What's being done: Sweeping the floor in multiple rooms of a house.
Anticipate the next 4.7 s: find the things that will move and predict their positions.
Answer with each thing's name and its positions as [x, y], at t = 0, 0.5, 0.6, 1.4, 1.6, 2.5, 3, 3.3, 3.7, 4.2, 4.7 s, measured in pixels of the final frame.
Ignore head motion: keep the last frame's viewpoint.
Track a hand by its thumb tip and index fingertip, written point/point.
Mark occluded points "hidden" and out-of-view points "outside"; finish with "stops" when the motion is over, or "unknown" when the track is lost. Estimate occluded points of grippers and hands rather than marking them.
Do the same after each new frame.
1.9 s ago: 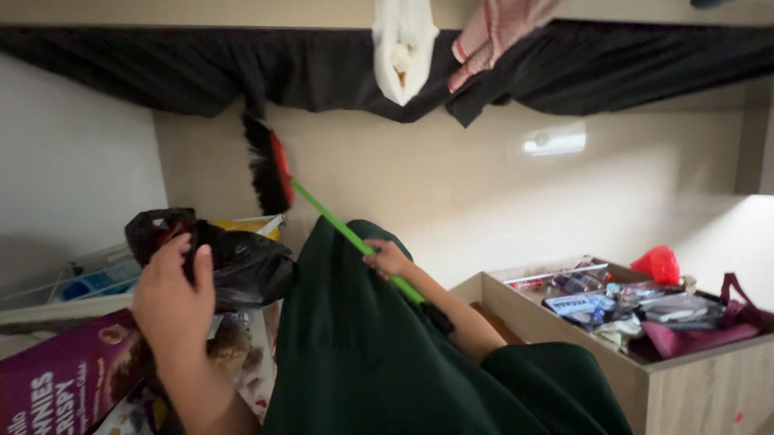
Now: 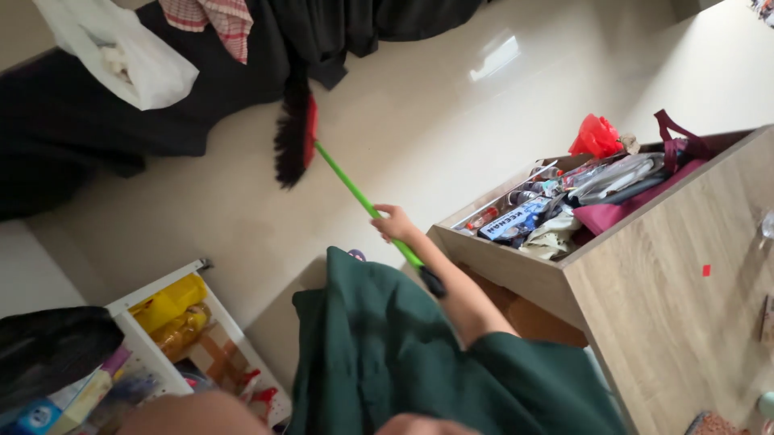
green-handled broom with red and black head: [341, 175] [418, 188] [417, 188] [473, 178] [450, 205] [452, 161] [480, 87] [485, 111] [507, 120] [549, 98] [535, 100]
right hand: [371, 221]/[372, 206] [435, 243]/[441, 226] [436, 259]/[442, 239] [476, 235]/[479, 217] [481, 290]/[483, 266] [464, 241]/[467, 219] [461, 140]/[466, 128] [471, 200]/[478, 176] [489, 177]/[493, 167] [546, 163]/[550, 152] [471, 146]/[486, 144]

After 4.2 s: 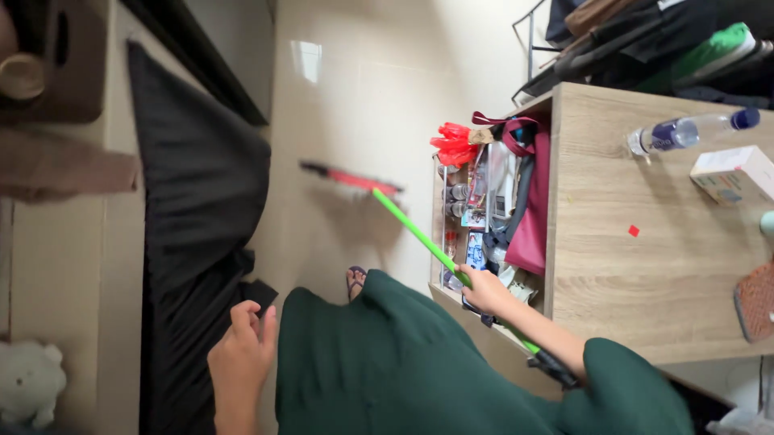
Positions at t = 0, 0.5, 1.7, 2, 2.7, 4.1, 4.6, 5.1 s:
green-handled broom with red and black head: [409, 225] [401, 222] outside outside outside [474, 425] outside [365, 410]
left hand: [272, 311]/[253, 310] [337, 265]/[323, 255] outside [567, 342]/[594, 327] [590, 351]/[615, 329] [578, 337]/[607, 323] [549, 349]/[577, 324] [561, 369]/[579, 340]
right hand: [464, 283]/[456, 264] [406, 316]/[411, 295] outside outside outside outside outside outside

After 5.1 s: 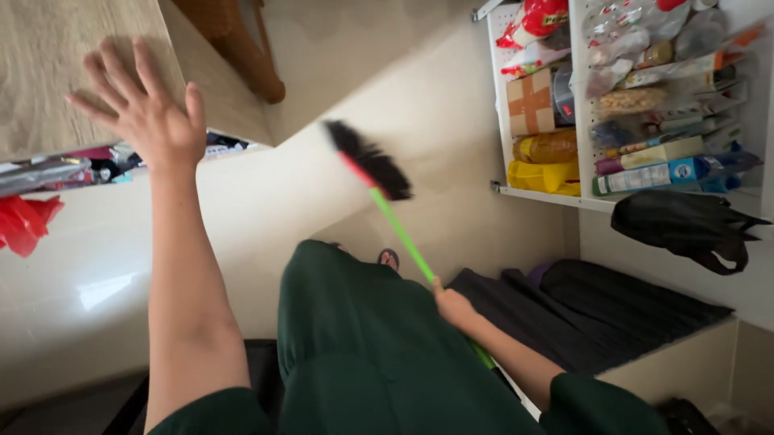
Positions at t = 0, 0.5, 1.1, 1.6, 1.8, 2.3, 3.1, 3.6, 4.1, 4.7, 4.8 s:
green-handled broom with red and black head: [397, 225] [265, 245] [441, 75] outside outside outside outside outside outside [433, 36] [443, 6]
left hand: [192, 81]/[138, 41] [190, 72]/[132, 31] [196, 68]/[140, 25] outside outside outside outside outside outside outside [240, 2]/outside
right hand: [441, 299]/[435, 274] [363, 293]/[343, 272] [528, 152]/[510, 116] outside outside outside outside outside outside [527, 59]/[508, 53] [547, 45]/[526, 26]

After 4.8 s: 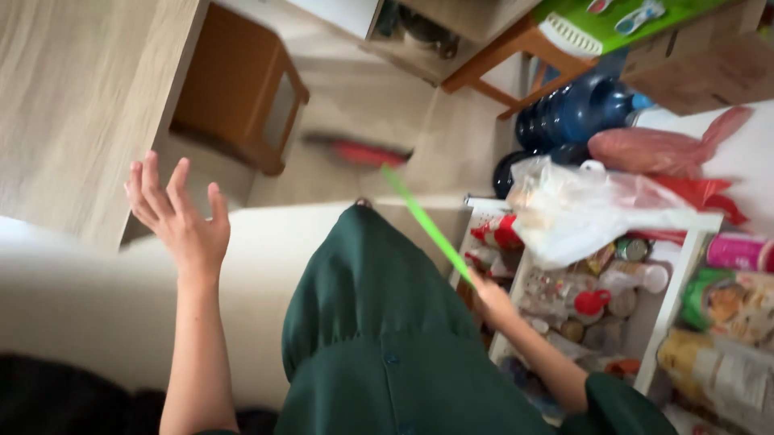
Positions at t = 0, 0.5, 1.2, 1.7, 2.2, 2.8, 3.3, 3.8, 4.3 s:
green-handled broom with red and black head: [417, 213] [382, 249] [379, 299] [238, 344] [170, 342] [75, 277] [46, 306] outside outside
left hand: [210, 188]/[184, 167] outside outside outside outside outside outside outside outside
right hand: [476, 291]/[469, 266] [414, 300]/[413, 280] [444, 354]/[434, 338] [299, 360]/[293, 357] [270, 329]/[252, 310] [149, 257]/[141, 253] [107, 271]/[87, 270] outside outside

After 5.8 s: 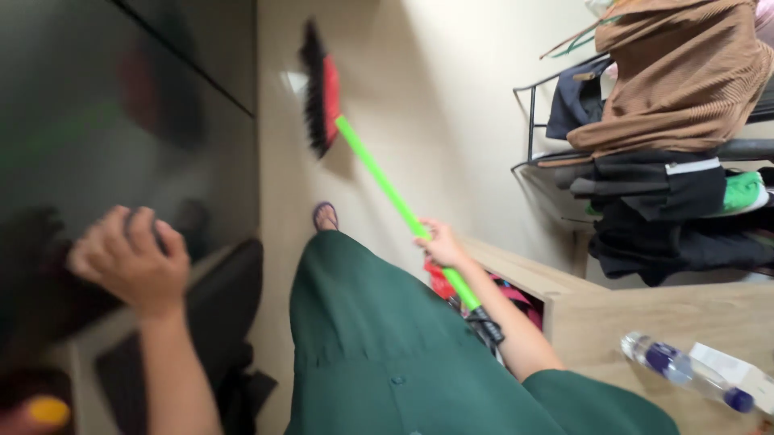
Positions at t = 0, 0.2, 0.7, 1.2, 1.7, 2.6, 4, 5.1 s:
green-handled broom with red and black head: [375, 172] [323, 174] [437, 117] [438, 153] [474, 155] [542, 226] [446, 63] outside
left hand: [152, 231]/[145, 223] [174, 149]/[169, 136] [210, 67]/[203, 47] [250, 43]/[246, 29] [294, 41]/[297, 29] outside outside outside
right hand: [413, 240]/[415, 219] [357, 224]/[358, 206] [441, 183]/[449, 166] [452, 218]/[451, 212] [455, 234]/[469, 219] [520, 246]/[524, 246] [434, 98]/[439, 101] [358, 38]/[362, 34]

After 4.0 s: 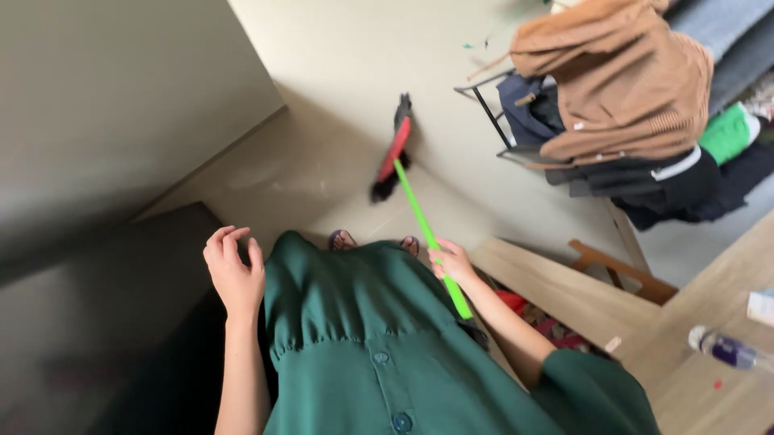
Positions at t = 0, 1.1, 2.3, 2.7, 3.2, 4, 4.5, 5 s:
green-handled broom with red and black head: [414, 205] [301, 229] [421, 82] [455, 29] outside outside outside outside
left hand: [252, 240]/[245, 233] [152, 303]/[130, 298] outside outside outside outside outside outside
right hand: [429, 251]/[430, 238] [342, 257]/[338, 239] [459, 135]/[450, 118] [516, 113]/[506, 88] [498, 76]/[492, 53] [390, 40]/[385, 26] outside outside

